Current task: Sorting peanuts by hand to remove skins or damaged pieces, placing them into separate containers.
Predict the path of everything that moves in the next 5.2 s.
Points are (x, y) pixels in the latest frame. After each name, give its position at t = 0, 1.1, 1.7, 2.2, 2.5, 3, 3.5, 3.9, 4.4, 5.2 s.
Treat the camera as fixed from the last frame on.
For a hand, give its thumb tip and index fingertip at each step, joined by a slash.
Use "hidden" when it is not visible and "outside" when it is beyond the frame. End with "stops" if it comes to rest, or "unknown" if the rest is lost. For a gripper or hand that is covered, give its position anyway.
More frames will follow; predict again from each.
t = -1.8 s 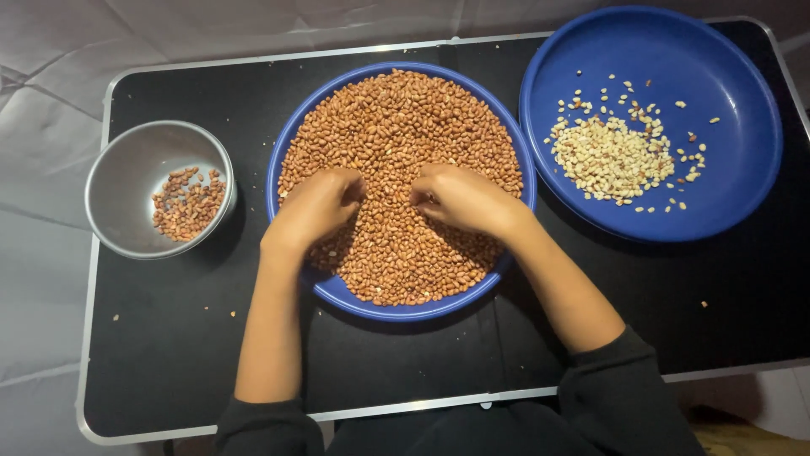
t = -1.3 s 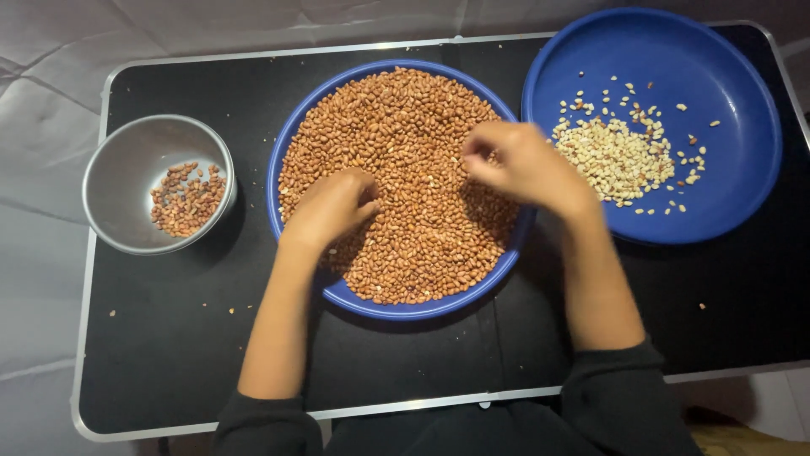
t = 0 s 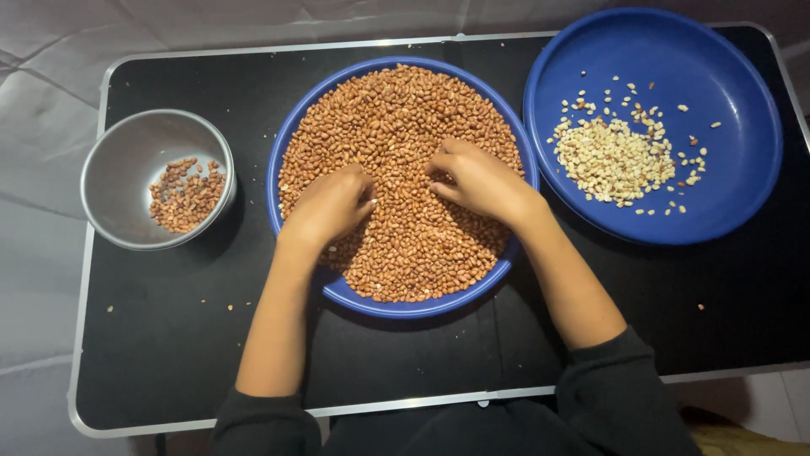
pale peanut piece: hidden hidden hidden hidden hidden hidden hidden hidden (382, 172) (434, 182)
left hand: (370, 207)/(368, 203) (366, 200)/(360, 196) (429, 195)/(425, 188) (388, 174)/(378, 148) (423, 204)/(417, 156) (409, 222)/(398, 206) (392, 236)/(391, 236) (390, 170)/(387, 143) (387, 180)/(385, 171) (435, 186)/(437, 206)
right hand: (435, 192)/(433, 178) (523, 134)/(516, 125) (443, 196)/(437, 188) (527, 129)/(524, 129) (659, 114)/(657, 115) (461, 164)/(459, 158) (484, 144)/(484, 138) (626, 118)/(617, 118) (627, 119)/(621, 121) (442, 192)/(426, 180)

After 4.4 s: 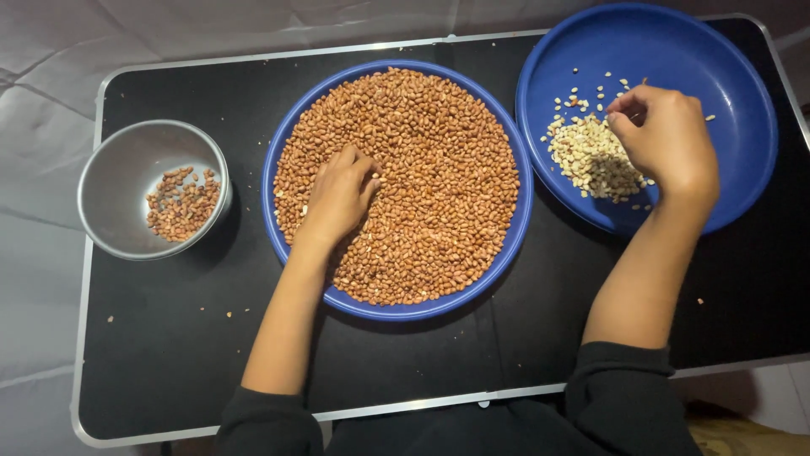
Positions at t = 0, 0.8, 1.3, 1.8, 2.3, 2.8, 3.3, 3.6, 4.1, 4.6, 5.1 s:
pale peanut piece: (375, 175) (422, 185) hidden hidden hidden hidden hidden hidden hidden hidden hidden
left hand: (379, 183)/(377, 174) (423, 188)/(427, 208) (432, 209)/(435, 188) (425, 218)/(429, 199) (421, 220)/(425, 200) (419, 221)/(421, 203) (417, 220)/(418, 204) (410, 206)/(410, 199) (398, 193)/(396, 190) (404, 193)/(402, 187) (385, 158)/(389, 155)
right hand: (616, 115)/(611, 117) (431, 194)/(414, 183) (596, 109)/(601, 104) (444, 179)/(435, 166) (437, 183)/(438, 174) (436, 185)/(435, 175) (433, 187)/(432, 178) (429, 186)/(436, 178) (426, 186)/(421, 174) (417, 186)/(418, 176) (402, 168)/(401, 160)

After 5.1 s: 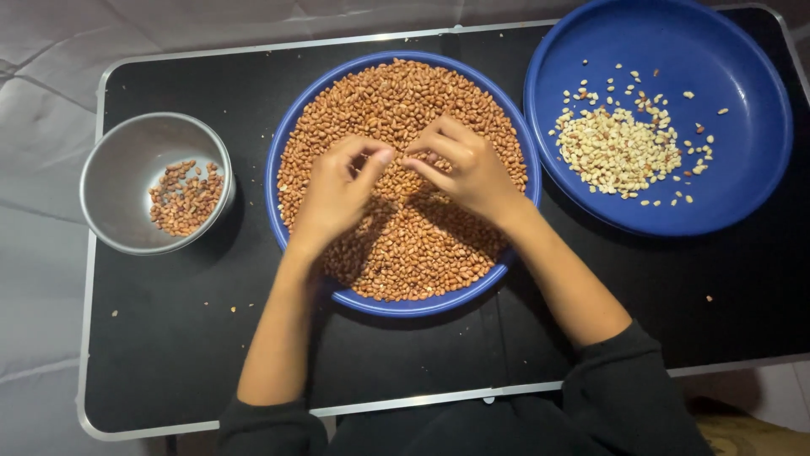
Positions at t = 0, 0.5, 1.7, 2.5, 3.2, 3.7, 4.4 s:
pale peeled peanut: (308, 204) (308, 204) (308, 204) (349, 191) (396, 176) hidden hidden
left hand: (391, 152)/(395, 149) (171, 178)/(166, 187) (177, 165)/(170, 173) (291, 211)/(298, 205) (412, 181)/(407, 160) (348, 186)/(341, 183) (280, 143)/(276, 150)
right hand: (407, 162)/(406, 154) (426, 174)/(425, 170) (434, 149)/(431, 142) (460, 141)/(461, 137) (406, 199)/(394, 180) (522, 102)/(510, 102) (756, 42)/(756, 34)

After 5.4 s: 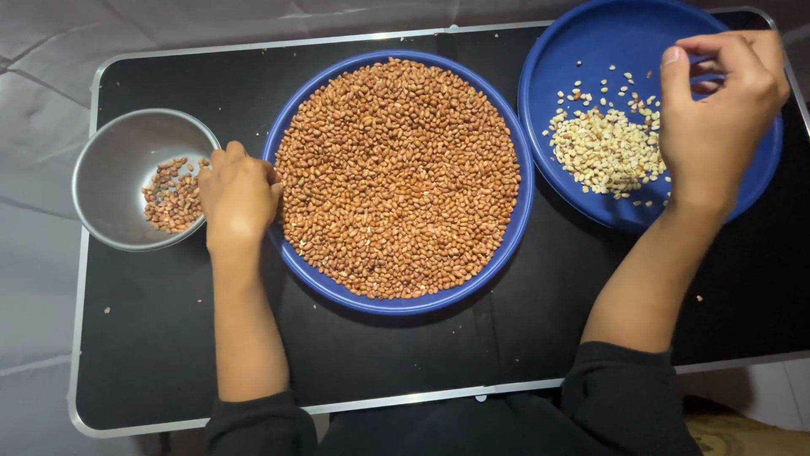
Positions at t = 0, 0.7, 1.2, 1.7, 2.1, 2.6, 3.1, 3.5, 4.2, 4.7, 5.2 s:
pale peanut half: hidden hidden hidden hidden hidden (361, 200) (361, 200) (361, 200) (379, 195) (394, 191) hidden
left hand: (277, 183)/(271, 184) (411, 190)/(416, 180) (360, 168)/(331, 138) (430, 209)/(406, 157) (429, 242)/(435, 210) (342, 165)/(330, 160) (311, 143)/(308, 136) (179, 165)/(153, 159) (360, 211)/(359, 203) (388, 202)/(392, 196) (401, 173)/(407, 167)
right hand: (679, 49)/(677, 49) (414, 199)/(401, 193) (494, 126)/(484, 121) (653, 93)/(646, 92) (624, 137)/(617, 141) (605, 131)/(611, 126) (599, 126)/(607, 119) (494, 143)/(492, 125) (457, 166)/(459, 156) (437, 180)/(426, 170) (437, 153)/(423, 154)

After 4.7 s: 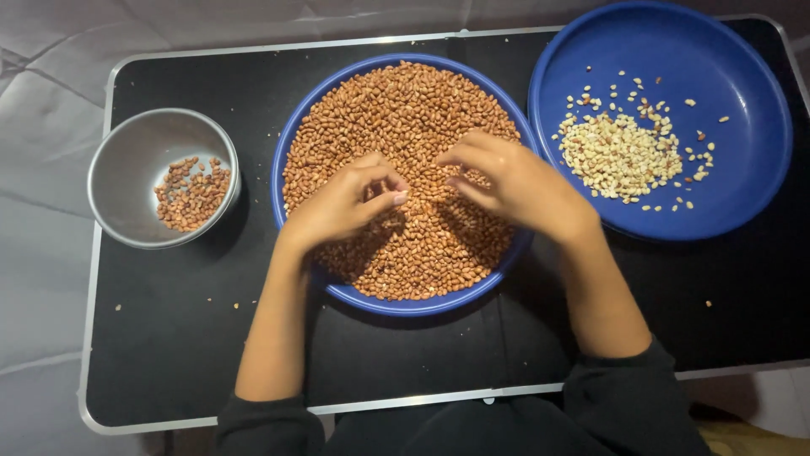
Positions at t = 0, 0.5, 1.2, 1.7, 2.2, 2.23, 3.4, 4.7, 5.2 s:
left hand: (400, 202)/(404, 196) (415, 173)/(420, 168) (421, 194)/(418, 187) (421, 197)/(424, 184) (420, 178)/(418, 173) (411, 172)/(410, 168) (375, 175)/(378, 172) (246, 179)/(224, 160) (260, 175)/(244, 160)
right hand: (450, 180)/(440, 170) (451, 154)/(437, 155) (646, 95)/(649, 88) (632, 101)/(638, 92) (619, 105)/(620, 93) (614, 106)/(616, 94) (411, 177)/(406, 168) (356, 207)/(349, 204) (348, 172)/(340, 164)

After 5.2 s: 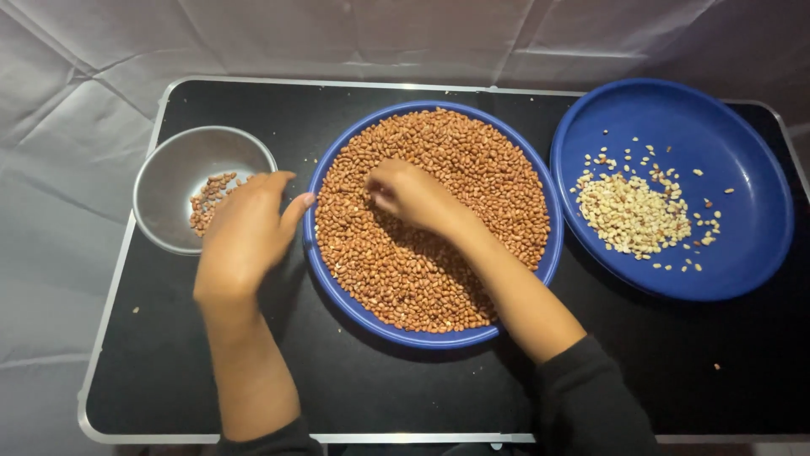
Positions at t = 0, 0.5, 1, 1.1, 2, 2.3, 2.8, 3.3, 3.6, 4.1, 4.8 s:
reddish-brown peanut: hidden hidden hidden hidden hidden (477, 166) (487, 151) hidden hidden hidden hidden
left hand: (309, 198)/(293, 182) (389, 188)/(378, 207) (265, 169)/(266, 173) (317, 171)/(315, 171) (395, 162)/(394, 166) (475, 173)/(473, 160) (481, 161)/(485, 149) (455, 175)/(445, 164) (451, 169)/(443, 171) (286, 119)/(287, 123) (324, 161)/(301, 148)
right hand: (381, 203)/(375, 194) (386, 193)/(379, 181) (599, 114)/(590, 107) (635, 116)/(629, 106) (650, 124)/(644, 113) (532, 182)/(535, 152) (511, 149)/(506, 134) (712, 163)/(724, 150) (678, 150)/(688, 133) (591, 149)/(596, 131) (453, 186)/(453, 176)

